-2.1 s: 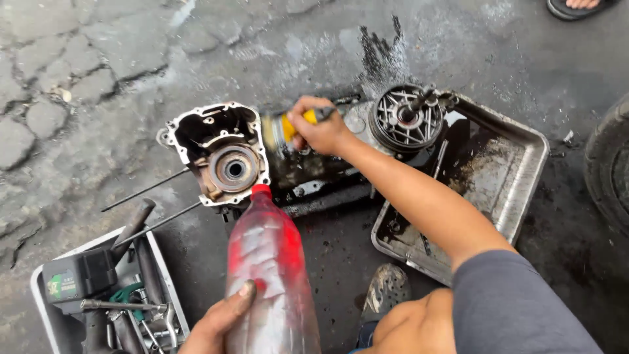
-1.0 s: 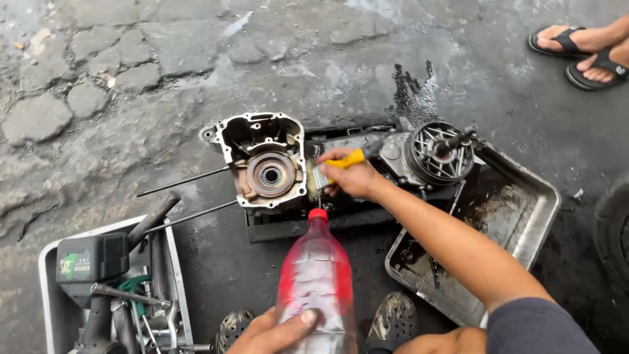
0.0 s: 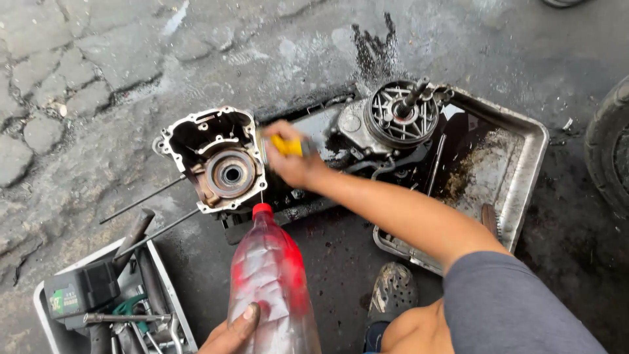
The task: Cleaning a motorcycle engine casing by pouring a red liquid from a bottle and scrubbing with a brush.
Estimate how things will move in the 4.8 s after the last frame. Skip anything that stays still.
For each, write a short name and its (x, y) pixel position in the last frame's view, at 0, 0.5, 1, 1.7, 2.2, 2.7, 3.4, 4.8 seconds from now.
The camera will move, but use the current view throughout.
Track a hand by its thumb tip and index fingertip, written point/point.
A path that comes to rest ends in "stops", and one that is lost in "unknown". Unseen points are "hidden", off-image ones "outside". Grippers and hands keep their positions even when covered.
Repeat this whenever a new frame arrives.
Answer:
clear plastic bottle with red cap: (270, 290) (281, 284) (281, 282) (298, 283) (313, 276) (305, 268) (290, 272) (277, 250)
yellow-handled paintbrush: (285, 146) (295, 150) (292, 110) (318, 112) (363, 131) (347, 143) (353, 143) (358, 59)
left hand: (257, 309)/(273, 313) (271, 301)/(290, 311) (276, 281)/(298, 287) (301, 288)/(310, 290) (313, 278)/(319, 287) (309, 274)/(303, 282) (291, 281)/(288, 281) (280, 240)/(280, 260)
right hand: (279, 166)/(276, 168) (282, 152)/(275, 149) (273, 118)/(273, 118) (310, 119)/(310, 115) (349, 136)/(346, 127) (348, 152)/(342, 137) (344, 146)/(344, 133) (349, 70)/(355, 69)

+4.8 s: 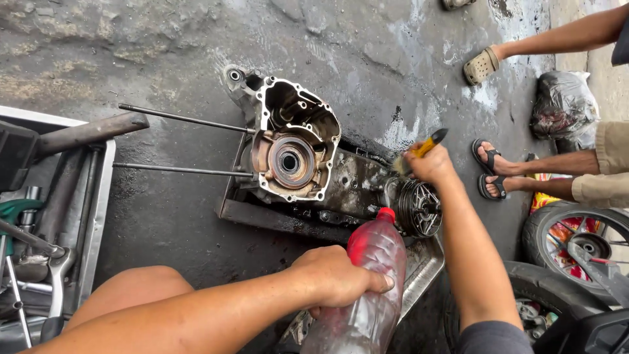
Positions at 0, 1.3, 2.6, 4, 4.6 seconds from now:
clear plastic bottle with red cap: (366, 285) (375, 280) (319, 301) (387, 333) (366, 289)
yellow-handled paintbrush: (421, 151) (423, 148) (408, 278) (409, 274) (423, 172)
left hand: (394, 285)/(349, 291) (400, 271)/(364, 261) (342, 307)/(312, 285) (417, 328)/(382, 324) (406, 282)/(356, 265)
right hand: (409, 153)/(411, 154) (413, 157)/(415, 157) (400, 264)/(401, 250) (408, 252)/(411, 246) (414, 170)/(416, 165)

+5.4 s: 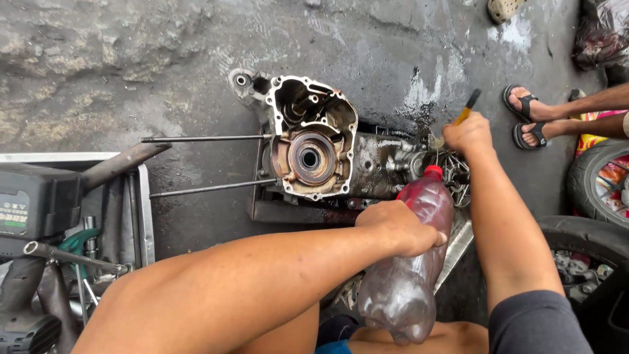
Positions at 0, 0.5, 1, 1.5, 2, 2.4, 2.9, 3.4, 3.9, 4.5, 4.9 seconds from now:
clear plastic bottle with red cap: (409, 254) (400, 271) (398, 272) (386, 274) (371, 275) (352, 279) (367, 270) (367, 273) (356, 282) (353, 278) (330, 278)
yellow-handled paintbrush: (459, 120) (432, 132) (438, 106) (427, 147) (450, 183) (402, 172) (417, 123) (408, 182) (399, 179) (393, 150) (380, 185)
left hand: (443, 240)/(401, 224) (434, 254)/(393, 239) (435, 257)/(391, 236) (429, 262)/(380, 241) (414, 267)/(366, 245) (393, 265)/(352, 247) (413, 256)/(358, 239) (414, 261)/(358, 254) (384, 265)/(354, 279) (369, 284)/(348, 292) (342, 304)/(317, 300)
right hand: (447, 127)/(449, 127) (431, 126)/(428, 127) (427, 122)/(431, 121) (418, 144)/(414, 142) (430, 177)/(429, 169) (391, 168)/(391, 158) (405, 129)/(400, 129) (395, 183)/(390, 176) (387, 186)/(385, 182) (379, 143)/(378, 139) (374, 168)/(373, 161)

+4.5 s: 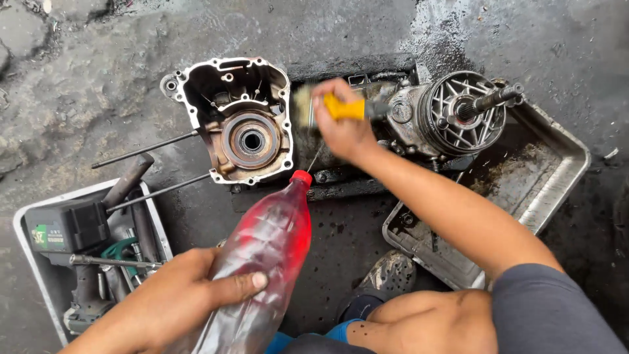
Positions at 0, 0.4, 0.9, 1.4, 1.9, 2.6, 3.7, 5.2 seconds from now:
clear plastic bottle with red cap: (252, 273) (249, 273) (238, 283) (240, 275) (244, 279) (230, 218) (210, 239) (144, 284)
yellow-handled paintbrush: (339, 109) (330, 156) (334, 169) (332, 139) (328, 122) (325, 14) (311, 63) (219, 115)
left hand: (262, 280)/(256, 288) (246, 302)/(239, 296) (234, 319)/(224, 297) (237, 303)/(241, 291) (248, 281)/(253, 289) (215, 177)/(247, 191) (204, 203)/(230, 221) (140, 276)/(150, 307)
right hand: (317, 106)/(316, 102) (313, 138)/(314, 130) (310, 155)/(311, 148) (308, 130)/(306, 126) (300, 122)/(300, 121) (301, 27)/(303, 23) (290, 62)/(294, 57) (201, 130)/(203, 124)

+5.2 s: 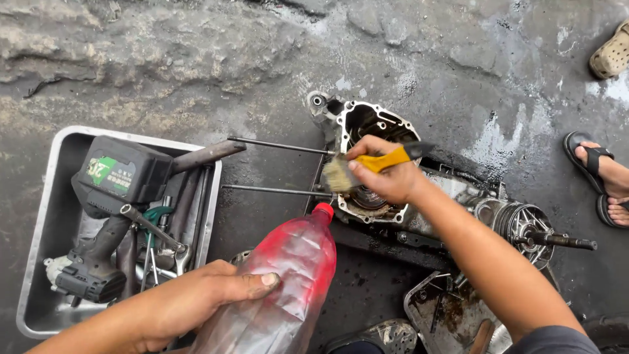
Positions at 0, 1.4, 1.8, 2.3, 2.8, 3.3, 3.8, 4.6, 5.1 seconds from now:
clear plastic bottle with red cap: (273, 293) (280, 306) (287, 306) (296, 262) (305, 249) (294, 238) (314, 238) (321, 244) (331, 262)
yellow-handled paintbrush: (375, 162) (434, 234) (443, 221) (393, 123) (415, 92) (406, 85) (455, 126) (478, 156) (463, 193)
left hand: (274, 284)/(272, 321) (290, 297)/(253, 326) (299, 285)/(277, 321) (302, 224)/(311, 263) (307, 213)/(317, 235) (291, 206)/(304, 224) (316, 203)/(334, 224) (315, 219)/(323, 243) (335, 221)/(343, 234)
right hand: (352, 166)/(351, 160) (401, 222)/(403, 218) (422, 212)/(424, 213) (373, 122)/(375, 120) (390, 90)/(392, 91) (386, 86)/(387, 85) (433, 118)/(435, 120) (461, 149)/(452, 136) (460, 192)/(446, 177)

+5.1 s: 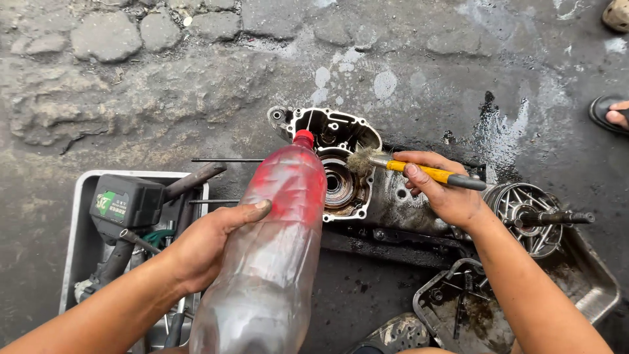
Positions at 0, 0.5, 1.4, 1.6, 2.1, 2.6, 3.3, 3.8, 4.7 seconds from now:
clear plastic bottle with red cap: (267, 251) (293, 257) (290, 284) (289, 283) (259, 284) (237, 285) (249, 285) (264, 280) (325, 306)
yellow-handled paintbrush: (415, 170) (464, 151) (404, 150) (388, 164) (393, 176) (359, 157) (346, 159) (409, 169) (443, 235)
left hand: (265, 211)/(281, 223) (298, 215)/(309, 230) (297, 260)/(302, 281) (288, 265)/(294, 288) (254, 260)/(260, 285) (217, 277)/(213, 310) (238, 273)/(239, 305) (256, 274)/(253, 306) (310, 319)/(297, 340)
right hand: (409, 169)/(397, 157) (450, 147)/(444, 134) (392, 149)/(393, 157) (376, 165)/(375, 171) (382, 170)/(384, 183) (350, 151)/(352, 169) (341, 156)/(341, 168) (396, 164)/(392, 168) (440, 234)/(434, 233)

